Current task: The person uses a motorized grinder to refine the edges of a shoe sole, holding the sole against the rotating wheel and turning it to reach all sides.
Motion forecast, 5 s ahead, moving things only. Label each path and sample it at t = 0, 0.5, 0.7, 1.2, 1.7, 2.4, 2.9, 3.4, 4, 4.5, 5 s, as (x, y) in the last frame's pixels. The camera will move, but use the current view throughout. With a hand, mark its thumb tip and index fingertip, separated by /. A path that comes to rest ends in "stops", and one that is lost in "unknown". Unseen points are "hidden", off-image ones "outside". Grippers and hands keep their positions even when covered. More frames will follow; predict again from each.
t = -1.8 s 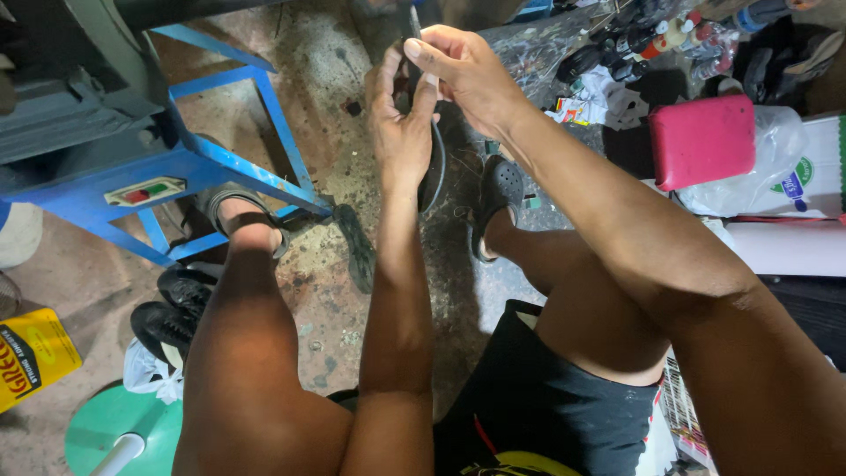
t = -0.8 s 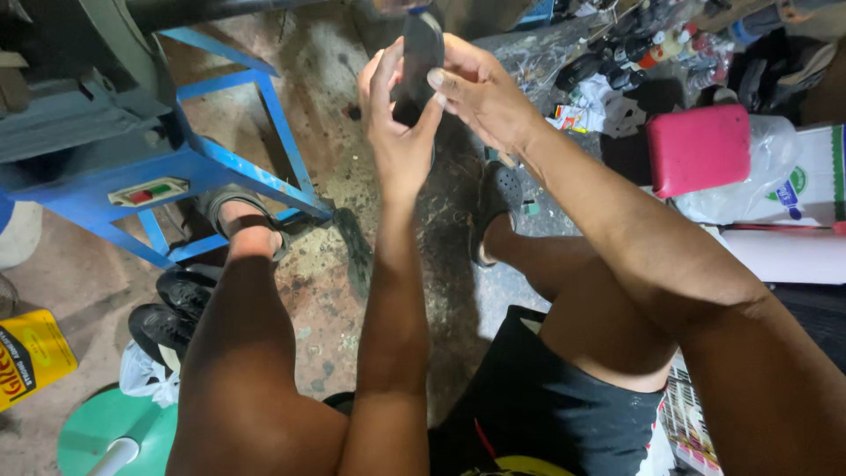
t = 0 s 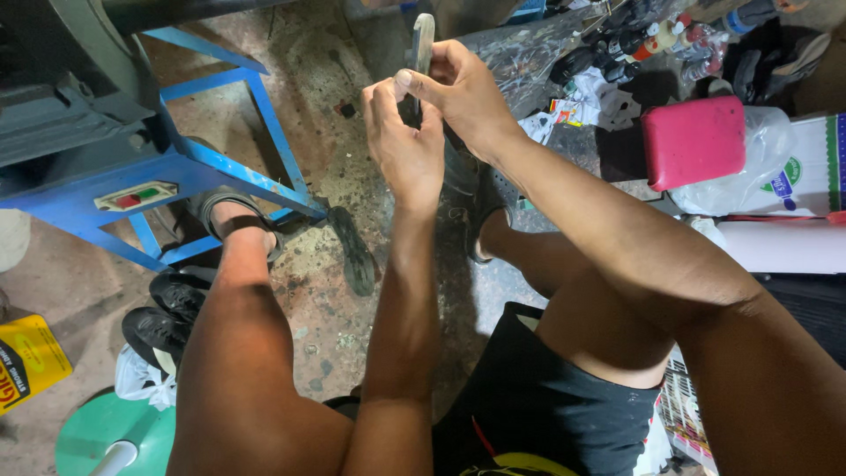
black rubber shoe sole: (420, 103) (421, 93) (423, 86) (420, 80) (423, 87) (423, 88) (436, 69) (488, 66) (471, 79) (459, 72) (430, 78)
left hand: (426, 99)/(401, 82) (435, 72)/(399, 60) (437, 65)/(397, 47) (435, 54)/(396, 32) (443, 71)/(406, 42) (442, 82)/(409, 49) (463, 83)/(421, 44) (423, 64)/(410, 30) (452, 74)/(445, 40) (461, 100)/(397, 23) (403, 88)/(366, 23)
right hand: (408, 77)/(415, 58) (410, 56)/(398, 69) (411, 46)/(403, 66) (408, 39)/(401, 56) (416, 49)/(406, 57) (420, 62)/(410, 54) (447, 48)/(419, 30) (526, 46)/(464, 42) (499, 112)/(460, 102) (466, 126)/(461, 40) (443, 136)/(455, 48)

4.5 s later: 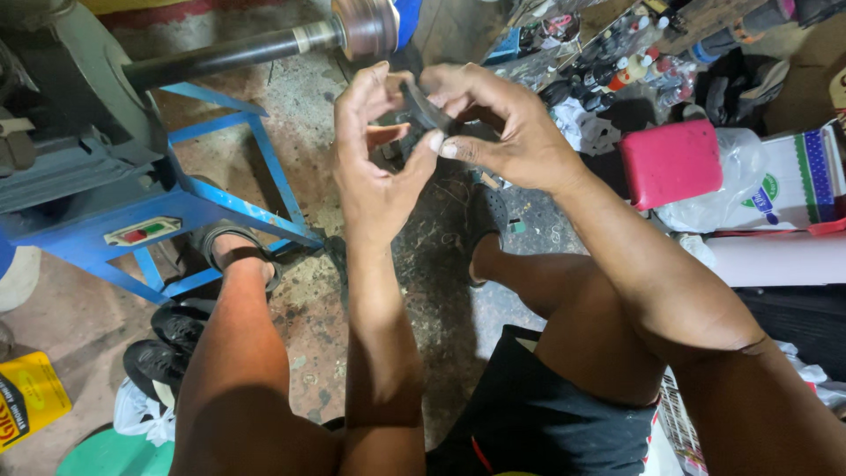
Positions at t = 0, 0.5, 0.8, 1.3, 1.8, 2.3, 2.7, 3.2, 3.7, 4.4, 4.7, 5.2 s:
black rubber shoe sole: (430, 111) (406, 117) (415, 136) (427, 132) (426, 123) (424, 115) (430, 110) (472, 176) (454, 192) (428, 127) (434, 120) (448, 154)
left hand: (433, 135)/(374, 74) (383, 126)/(349, 74) (368, 107)/(362, 80) (385, 94)/(368, 90) (374, 70)/(389, 97) (370, 65)/(389, 93) (374, 60)/(394, 83) (423, 230)/(423, 229) (406, 163)/(421, 183) (370, 85)/(387, 115) (374, 76)/(391, 104) (394, 116)/(414, 137)
right hand: (439, 157)/(430, 85) (420, 165)/(426, 92) (414, 140)/(411, 129) (403, 92)/(391, 111) (395, 69)/(385, 88) (390, 60)/(382, 76) (400, 56)/(391, 73) (460, 147)/(450, 162) (432, 159)/(425, 178) (398, 75)/(386, 92) (408, 65)/(398, 86) (429, 120)/(423, 140)

